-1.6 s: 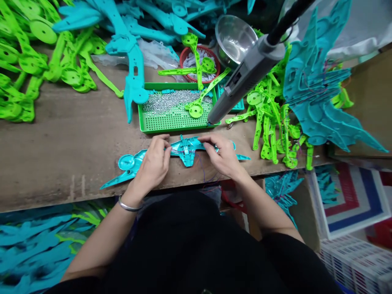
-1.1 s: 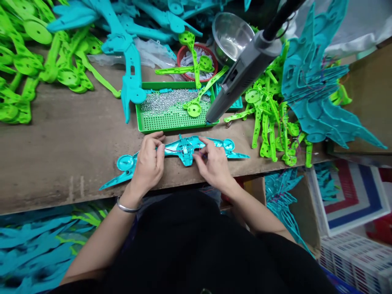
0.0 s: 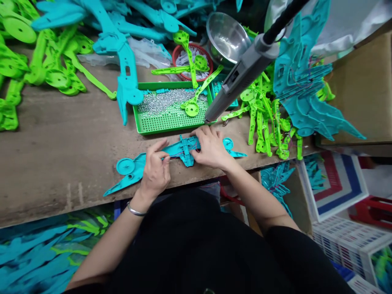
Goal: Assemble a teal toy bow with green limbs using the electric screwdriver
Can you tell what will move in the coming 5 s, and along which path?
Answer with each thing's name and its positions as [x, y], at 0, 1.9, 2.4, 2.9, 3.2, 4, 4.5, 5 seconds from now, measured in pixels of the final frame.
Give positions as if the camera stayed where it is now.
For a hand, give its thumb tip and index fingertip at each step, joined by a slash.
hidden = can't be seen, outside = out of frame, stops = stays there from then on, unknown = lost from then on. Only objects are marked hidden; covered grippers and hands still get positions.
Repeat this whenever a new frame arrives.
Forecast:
teal toy bow body half: [185, 149] [185, 151] [188, 150] [189, 148] [196, 147] stops
thin red and blue wires: [173, 155] [131, 155] [114, 164] [101, 166] [110, 161] [130, 146] [142, 151] [132, 143]
left hand: [168, 158]/[171, 156] [110, 163]/[110, 158] [97, 165]/[83, 179] [77, 171]/[60, 177] [84, 163]/[82, 169] [114, 156]/[113, 156] [138, 155]/[141, 153] [122, 149]/[111, 141]
right hand: [193, 148]/[192, 136] [192, 149]/[193, 148] [219, 161]/[215, 159] [203, 145]/[201, 146] [212, 149]/[210, 148] [149, 141]/[145, 135] [148, 141]/[147, 145] [150, 147]/[145, 140]

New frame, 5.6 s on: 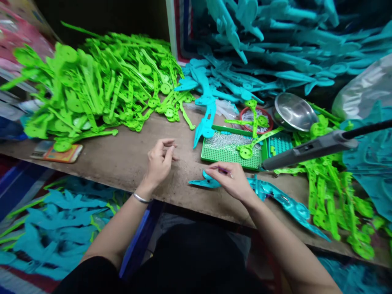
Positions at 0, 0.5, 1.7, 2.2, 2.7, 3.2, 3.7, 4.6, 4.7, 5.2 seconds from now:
thin red and blue wires: [217, 170] [220, 178] [219, 173] [219, 179] [221, 181] [217, 180] [211, 179] [196, 171] stops
green limb half, hollow side up: hidden [167, 105] [171, 148] [184, 169] [185, 169] stops
left hand: [173, 148]/[174, 142] [168, 123]/[172, 119] [176, 157]/[171, 149] [192, 171]/[176, 159] [197, 174]/[193, 166] [194, 175]/[196, 175] [195, 174]/[197, 175] [191, 179]/[188, 173] [186, 178]/[183, 170] [186, 175]/[179, 165]
right hand: [206, 170]/[206, 173] [214, 174]/[212, 179] [215, 169]/[214, 173] [214, 175]/[212, 179] [215, 175]/[213, 179] [214, 176]/[212, 180] [212, 176]/[211, 180] [197, 172]/[197, 176] stops

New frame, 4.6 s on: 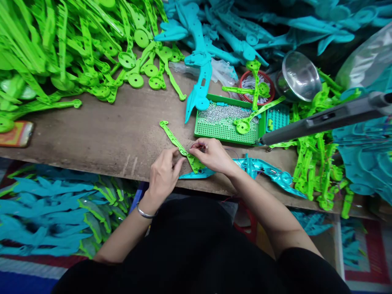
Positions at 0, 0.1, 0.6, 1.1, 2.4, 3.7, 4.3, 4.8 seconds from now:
thin red and blue wires: [189, 149] [188, 150] [186, 151] [188, 153] hidden [181, 157] [177, 154] [177, 154]
left hand: [183, 158]/[180, 152] [179, 158]/[174, 149] [178, 155]/[169, 143] [188, 154]/[180, 150] [187, 158]/[177, 145] [179, 149]/[170, 143] [178, 148]/[170, 141] [176, 146]/[171, 142]
right hand: [190, 150]/[191, 154] [189, 149]/[190, 153] [187, 149]/[187, 153] [187, 152]/[186, 154] [175, 151]/[169, 153] [170, 141]/[164, 145] [170, 141]/[164, 138] [172, 142]/[165, 138]

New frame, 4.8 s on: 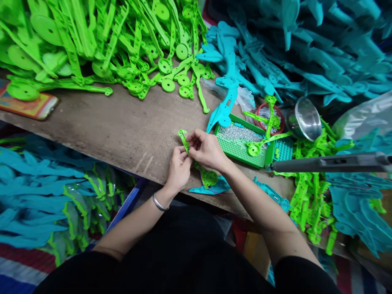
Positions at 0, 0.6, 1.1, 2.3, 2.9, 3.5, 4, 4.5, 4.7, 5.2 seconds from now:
thin red and blue wires: [195, 162] hidden hidden [202, 170] [204, 170] [203, 171] [209, 174] [211, 176] [212, 175] [215, 177]
left hand: [193, 154]/[188, 149] [195, 155]/[189, 146] [196, 155]/[189, 145] [195, 172]/[205, 168] [188, 173]/[202, 174] [193, 178]/[200, 175] [192, 178]/[202, 173] [197, 184]/[211, 176] [205, 199]/[215, 177] [204, 197]/[212, 178]
right hand: [193, 149]/[187, 144] [192, 147]/[185, 143] [193, 149]/[187, 145] [203, 184]/[199, 177] [211, 175]/[208, 176] [207, 182]/[204, 180] [218, 180]/[212, 179] [218, 178]/[215, 178] [219, 178]/[216, 177] [226, 176]/[223, 177]

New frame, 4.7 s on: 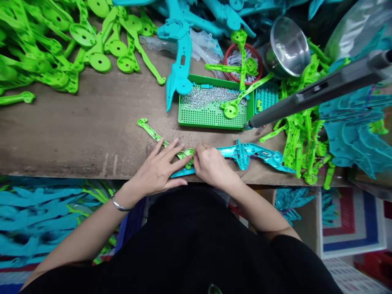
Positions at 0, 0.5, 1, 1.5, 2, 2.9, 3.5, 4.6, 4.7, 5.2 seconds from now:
thin red and blue wires: [190, 154] [194, 155] [198, 154] [204, 153] [204, 153] [213, 153] [209, 155] stops
translucent white plastic blade: hidden hidden hidden hidden hidden hidden hidden [119, 98] [137, 139] [160, 150]
left hand: [186, 181]/[191, 156] [187, 178]/[190, 157] [197, 174]/[199, 154] [199, 170]/[202, 158] [198, 170]/[204, 156] [197, 169]/[205, 157] [193, 134]/[195, 128] [142, 119]/[123, 106] [151, 144]/[131, 131] [175, 157]/[140, 132]
right hand: [197, 154]/[195, 155] [204, 150]/[203, 152] [205, 156]/[202, 158] [213, 154]/[205, 152] [214, 152]/[209, 156] [228, 152]/[223, 153] stops

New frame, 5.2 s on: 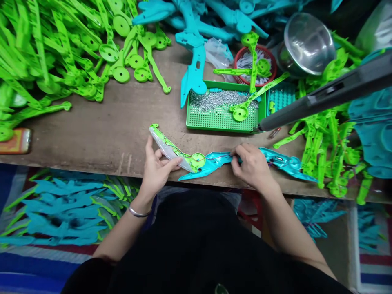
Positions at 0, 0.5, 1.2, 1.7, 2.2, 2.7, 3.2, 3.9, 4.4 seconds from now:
green limb half, smooth cover: hidden hidden hidden hidden hidden [143, 86] [168, 131] [169, 144] [169, 145]
left hand: [182, 158]/[151, 135] [182, 159]/[150, 133] [183, 158]/[153, 131] [144, 113]/[146, 110] [144, 88]/[145, 82] [141, 104]/[143, 108] [161, 154]/[164, 152] [153, 125]/[150, 119] [153, 125]/[152, 120]
right hand: [235, 156]/[232, 157] [236, 156]/[231, 157] [225, 154]/[223, 151] [210, 153]/[210, 151] [211, 153]/[209, 152] [195, 150]/[193, 148] [172, 145]/[166, 132] [177, 155]/[172, 145] [178, 156]/[172, 147]

